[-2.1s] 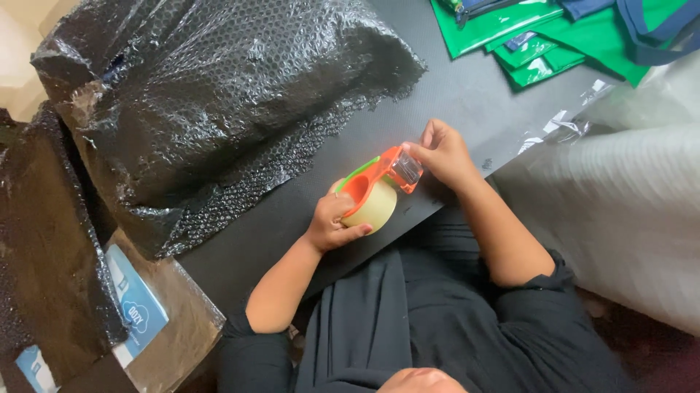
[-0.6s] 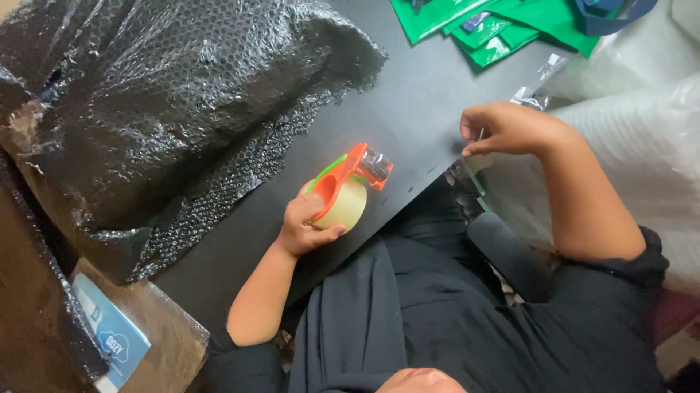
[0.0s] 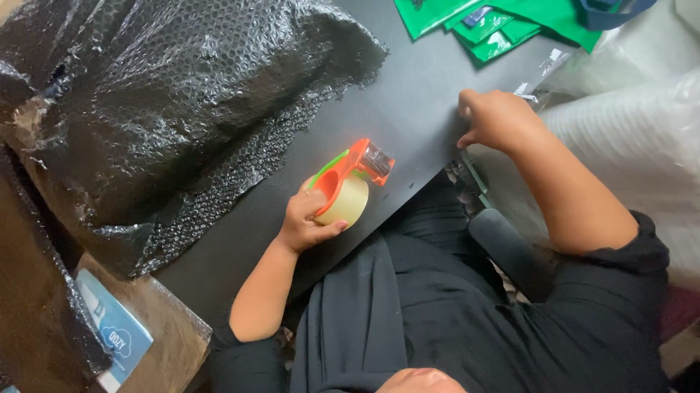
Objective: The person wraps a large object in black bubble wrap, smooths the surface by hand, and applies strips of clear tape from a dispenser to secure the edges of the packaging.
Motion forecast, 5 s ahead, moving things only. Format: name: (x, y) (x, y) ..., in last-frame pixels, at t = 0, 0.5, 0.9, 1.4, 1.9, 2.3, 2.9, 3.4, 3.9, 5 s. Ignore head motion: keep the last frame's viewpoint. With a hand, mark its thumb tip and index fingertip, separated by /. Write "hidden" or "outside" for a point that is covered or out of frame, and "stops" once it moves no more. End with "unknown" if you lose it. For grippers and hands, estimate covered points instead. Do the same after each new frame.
orange and green tape dispenser with roll: (348, 186) (332, 169) (329, 169) (332, 172) (335, 176) (339, 176) (344, 175) (343, 180) (341, 178) (337, 175)
strip of clear tape: hidden hidden hidden hidden (366, 192) (371, 130) (371, 136) (435, 102) (442, 176) hidden
left hand: (343, 224)/(334, 213) (338, 212)/(329, 191) (340, 211)/(319, 175) (347, 215)/(334, 196) (347, 224)/(335, 197) (349, 224)/(335, 205) (351, 219)/(337, 210) (351, 222)/(326, 214) (347, 220)/(335, 205) (344, 223)/(334, 204)
right hand: (463, 147)/(467, 111) (451, 107)/(475, 98) (356, 139)/(362, 115) (351, 159)/(361, 164) (374, 178)/(392, 185) (373, 117)/(402, 111) (360, 127)/(378, 122) (440, 94)/(461, 90) (441, 168)/(442, 143) (367, 151)/(372, 127)

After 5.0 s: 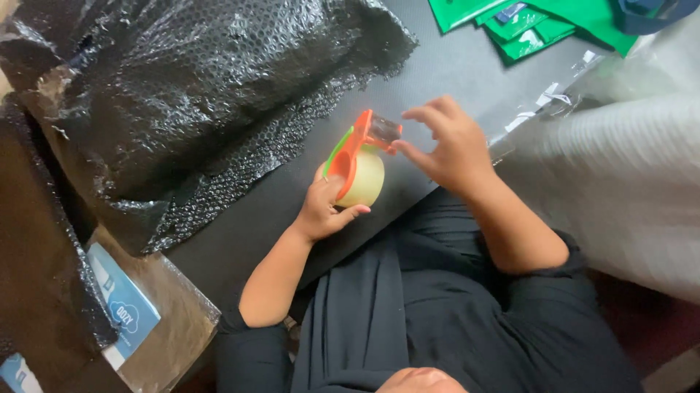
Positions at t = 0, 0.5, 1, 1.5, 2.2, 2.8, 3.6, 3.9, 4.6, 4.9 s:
orange and green tape dispenser with roll: (360, 164) (357, 166) (359, 169) (366, 171) (369, 172) (361, 172) (355, 167) (356, 165) (40, 276) (82, 321)
strip of clear tape: hidden hidden (390, 156) (418, 128) (405, 129) (436, 142) (439, 186) (439, 187) (438, 193) (438, 193)
left hand: (363, 213)/(355, 194) (365, 212)/(357, 192) (364, 214)/(354, 197) (364, 215)/(353, 200) (366, 216)/(353, 203) (355, 210)/(345, 200) (352, 205)/(339, 195) (352, 204)/(340, 195) (99, 271)/(89, 311) (118, 307)/(88, 309)
right hand: (397, 140)/(405, 115) (392, 138)/(398, 146) (388, 163)/(404, 167) (421, 117)/(440, 114) (397, 117)/(418, 118) (427, 135)/(438, 127) (435, 187)/(441, 178) (432, 188)/(445, 178) (453, 123)/(468, 107) (407, 83)/(415, 43)

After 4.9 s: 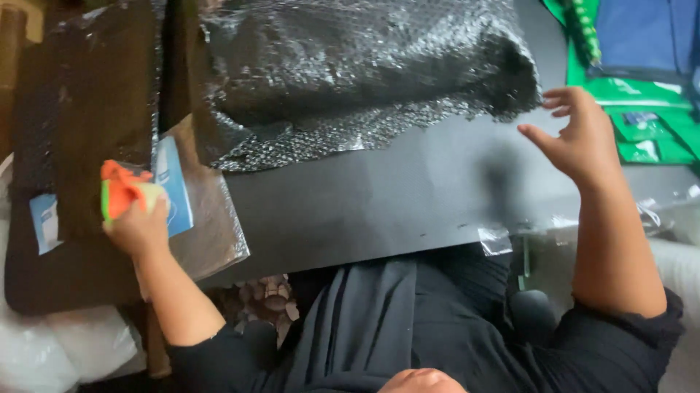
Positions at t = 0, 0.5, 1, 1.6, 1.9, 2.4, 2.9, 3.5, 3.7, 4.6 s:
large black bubble-wrapped package: (361, 66) (355, 49) (362, 66) (364, 86) (372, 84) (376, 84) (367, 86) (383, 60) (380, 52) (402, 79)
left hand: (163, 195)/(139, 184) (216, 140)/(172, 112) (228, 153)/(189, 134) (380, 202)/(380, 175) (380, 210)/(372, 156) (359, 198)/(372, 170) (208, 89)/(198, 72) outside outside (453, 194)/(464, 172)
right hand: (520, 129)/(546, 99) (501, 78)/(529, 38) (523, 84)/(544, 76) (417, 180)/(405, 171) (387, 186)/(393, 148) (409, 194)/(397, 183) (427, 152)/(432, 93) (391, 157)/(413, 95) (398, 135)/(420, 76) (457, 130)/(440, 105)

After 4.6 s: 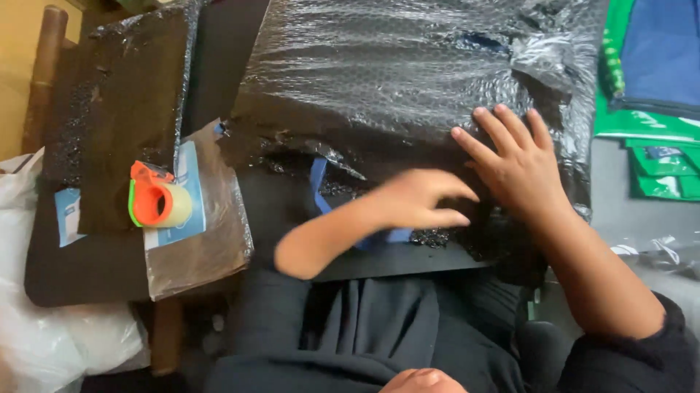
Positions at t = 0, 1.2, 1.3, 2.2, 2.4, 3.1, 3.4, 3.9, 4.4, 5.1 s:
large black bubble-wrapped package: (421, 109) (448, 83) (445, 84) (442, 72) (448, 70) (452, 66) (446, 73) (449, 79) (455, 67) (468, 63)
left hand: (465, 222)/(477, 200) (278, 147)/(266, 135) (277, 143)/(265, 135) (285, 147)/(272, 143) (285, 148)/(274, 145) (280, 147)/(271, 142) (294, 143)/(267, 117) (414, 158)/(438, 135) (419, 138)/(428, 139) (424, 66)/(428, 70)
right hand: (473, 157)/(457, 133) (342, 177)/(345, 135) (338, 178)/(346, 134) (316, 150)/(358, 148) (314, 145)/(356, 146) (312, 147)/(349, 138) (398, 204)/(404, 153) (496, 149)/(481, 131) (496, 150)/(487, 138) (457, 152)/(460, 143)

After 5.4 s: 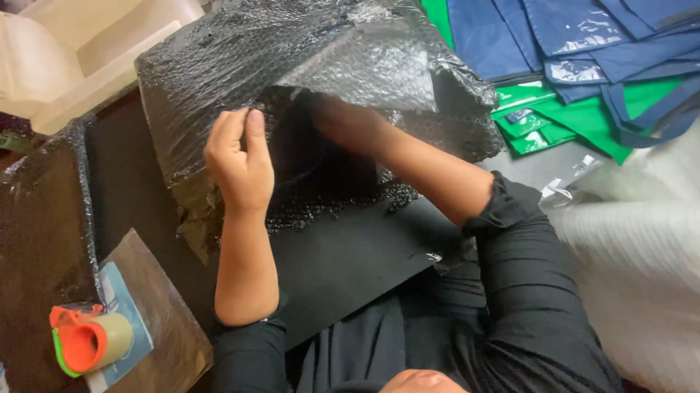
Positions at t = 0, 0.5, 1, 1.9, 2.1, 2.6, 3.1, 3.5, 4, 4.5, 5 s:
left hand: (251, 113)/(260, 116) (305, 159)/(309, 155) (298, 171)/(305, 170) (323, 189)/(320, 184) (320, 184)/(328, 179) (317, 172)/(325, 172) (333, 178)/(319, 157) (332, 187)/(315, 158) (318, 177)/(317, 158) (319, 194)/(316, 159) (306, 177)/(312, 162)
right hand: (326, 123)/(316, 119) (295, 130)/(304, 108) (364, 167)/(348, 141) (344, 210)/(354, 169) (402, 93)/(423, 110) (413, 136)/(435, 149) (367, 181)/(357, 167) (338, 204)/(339, 139) (366, 195)/(341, 185) (333, 164)/(328, 159) (334, 130)/(318, 120)

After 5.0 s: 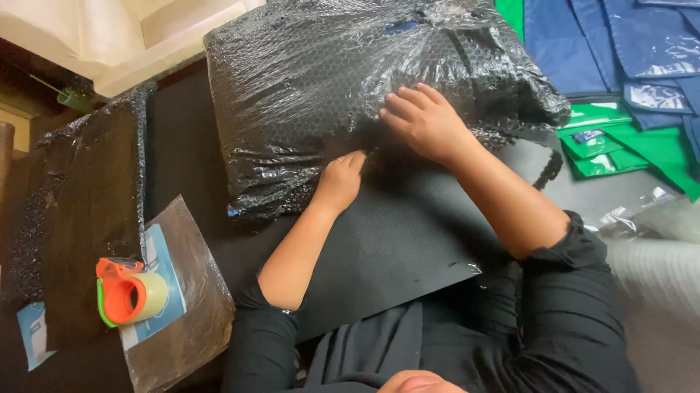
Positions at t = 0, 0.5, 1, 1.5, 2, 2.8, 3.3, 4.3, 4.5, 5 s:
large black bubble-wrapped package: (374, 96) (388, 118) (406, 137) (394, 139) (404, 139) (392, 135) (387, 130) (387, 129) (385, 131) (396, 137)
left hand: (357, 169)/(365, 155) (363, 207)/(371, 187) (369, 206)/(372, 200) (362, 190)/(370, 182) (397, 183)/(401, 170) (388, 179)/(398, 170) (394, 189)/(396, 170) (386, 189)/(398, 171) (392, 195)/(398, 171) (396, 200)/(394, 181)
right hand: (397, 125)/(383, 114) (419, 166)/(403, 159) (422, 164)/(428, 161) (405, 164)/(421, 146) (418, 163)/(424, 144) (575, 112)/(578, 121) (513, 157)/(503, 135) outside (507, 232)/(506, 228) (417, 186)/(412, 185)

